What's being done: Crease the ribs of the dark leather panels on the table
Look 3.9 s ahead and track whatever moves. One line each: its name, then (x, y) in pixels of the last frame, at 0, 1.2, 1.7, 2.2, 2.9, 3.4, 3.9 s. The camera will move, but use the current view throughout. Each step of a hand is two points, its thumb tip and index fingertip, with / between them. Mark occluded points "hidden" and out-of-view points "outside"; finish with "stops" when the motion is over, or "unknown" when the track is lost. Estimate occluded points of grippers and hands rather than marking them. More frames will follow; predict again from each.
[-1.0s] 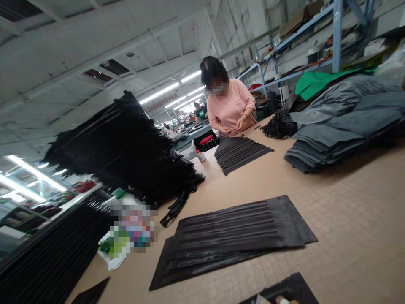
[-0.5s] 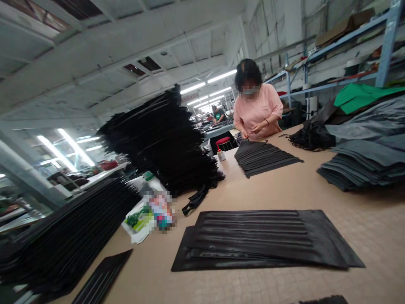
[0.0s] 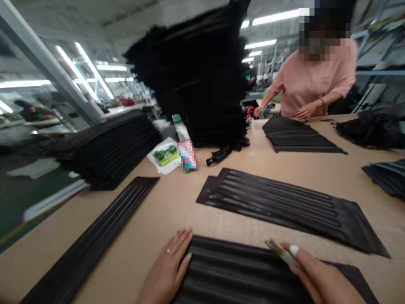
wooden creasing tool with white tape: (282, 253) (278, 235) (383, 266) (366, 266) (243, 260) outside (289, 265)
right hand: (290, 265)/(271, 243) (260, 242)/(243, 243) (366, 264)/(321, 257) (369, 277)/(321, 252) (213, 259)/(204, 248) outside/(332, 275) (272, 266)/(252, 249)

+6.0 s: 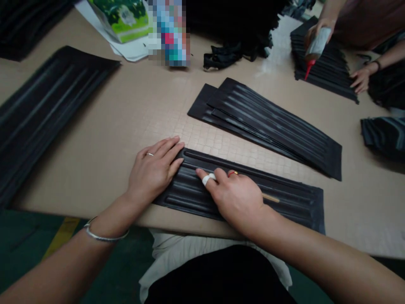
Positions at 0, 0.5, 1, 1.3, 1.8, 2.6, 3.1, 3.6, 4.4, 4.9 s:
wooden creasing tool with white tape: (244, 188) (343, 217) (277, 193) (222, 168) (223, 179) (225, 197) (289, 208) (364, 229) (232, 177) (333, 218)
left hand: (180, 160)/(184, 144) (180, 160)/(184, 143) (173, 168)/(182, 151) stops
right hand: (216, 185)/(199, 171) (344, 221)/(303, 197) (257, 192)/(239, 178) (190, 173)/(183, 168) unknown

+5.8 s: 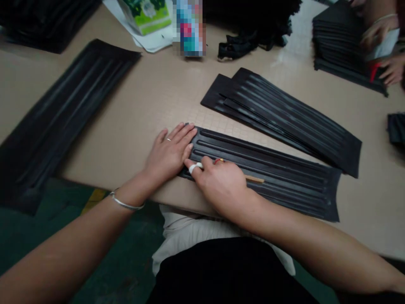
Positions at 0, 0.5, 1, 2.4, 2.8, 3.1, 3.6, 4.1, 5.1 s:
wooden creasing tool with white tape: (228, 173) (352, 216) (342, 206) (382, 235) (348, 197) (317, 181) (313, 187) (334, 197) (342, 204)
dark ribbed leather panel: (259, 171) (259, 171) (259, 171) (259, 171) (270, 178) (250, 174) (248, 171) (262, 174) (282, 183)
left hand: (192, 147)/(200, 131) (193, 148)/(200, 129) (194, 147)/(200, 130) (188, 149)/(194, 134) (228, 167)/(238, 149) (278, 187)/(284, 168) (275, 190)/(279, 170) (271, 189)/(279, 170) (302, 212)/(308, 205)
right hand: (202, 174)/(192, 162) (323, 212)/(287, 190) (321, 207)/(302, 188) (361, 226)/(344, 209) (342, 196)/(345, 206) (315, 184)/(315, 190) (311, 182)/(311, 189) (333, 194)/(332, 202) (341, 199)/(345, 203)

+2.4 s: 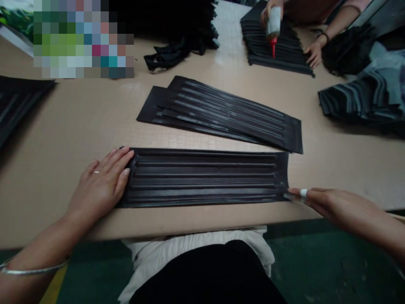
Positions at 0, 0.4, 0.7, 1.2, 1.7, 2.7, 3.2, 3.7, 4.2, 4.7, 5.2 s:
wooden creasing tool with white tape: (323, 201) (292, 175) (269, 167) (266, 175) (287, 177) (296, 182) (296, 182) (296, 182) (257, 168) stops
dark ribbed leather panel: (206, 177) (199, 185) (185, 186) (180, 186) (190, 184) (212, 184) (211, 184) (213, 186) (203, 185) stops
left hand: (127, 174)/(133, 155) (172, 182)/(178, 160) (232, 185)/(234, 165) (229, 189)/(231, 168) (226, 188)/(230, 167) (258, 202)/(265, 192) (258, 202)/(263, 191) (268, 209)/(272, 193) (217, 199)/(219, 179) (217, 196)/(223, 180) (203, 190)/(208, 177)
right hand: (307, 199)/(295, 187) (287, 176)/(293, 184) (267, 170)/(269, 176) (263, 170)/(266, 176) (285, 175)/(288, 182) (293, 177)/(299, 180) (293, 177)/(299, 179) (288, 179)/(293, 183) (251, 167)/(260, 173) stops

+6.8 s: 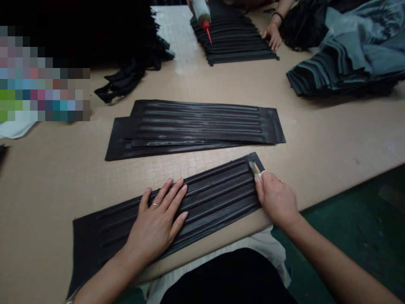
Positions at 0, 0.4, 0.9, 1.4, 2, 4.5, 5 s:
wooden creasing tool with white tape: (259, 178) (284, 169) (287, 172) (290, 173) (251, 172) hidden (282, 169)
dark ribbed leather panel: (177, 217) (190, 217) outside (183, 224) (173, 226) outside outside
left hand: (183, 213)/(187, 189) (197, 196)/(195, 186) (42, 189)/(34, 172) (209, 261)/(221, 255) (221, 202)/(219, 178) (129, 119)/(124, 118) (130, 102)/(126, 113)
right hand: (257, 178)/(262, 183) (282, 168)/(285, 175) (284, 168)/(289, 176) (282, 167)/(291, 176) (248, 171)/(253, 176) unknown

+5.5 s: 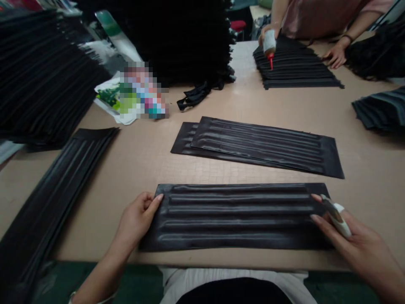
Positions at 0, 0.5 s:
wooden creasing tool with white tape: (339, 221) (252, 218)
dark ribbed leather panel: (240, 216) (242, 225)
left hand: (160, 196)/(155, 203) (224, 209)/(229, 195)
right hand: (316, 222)/(317, 204) (251, 214)/(238, 195)

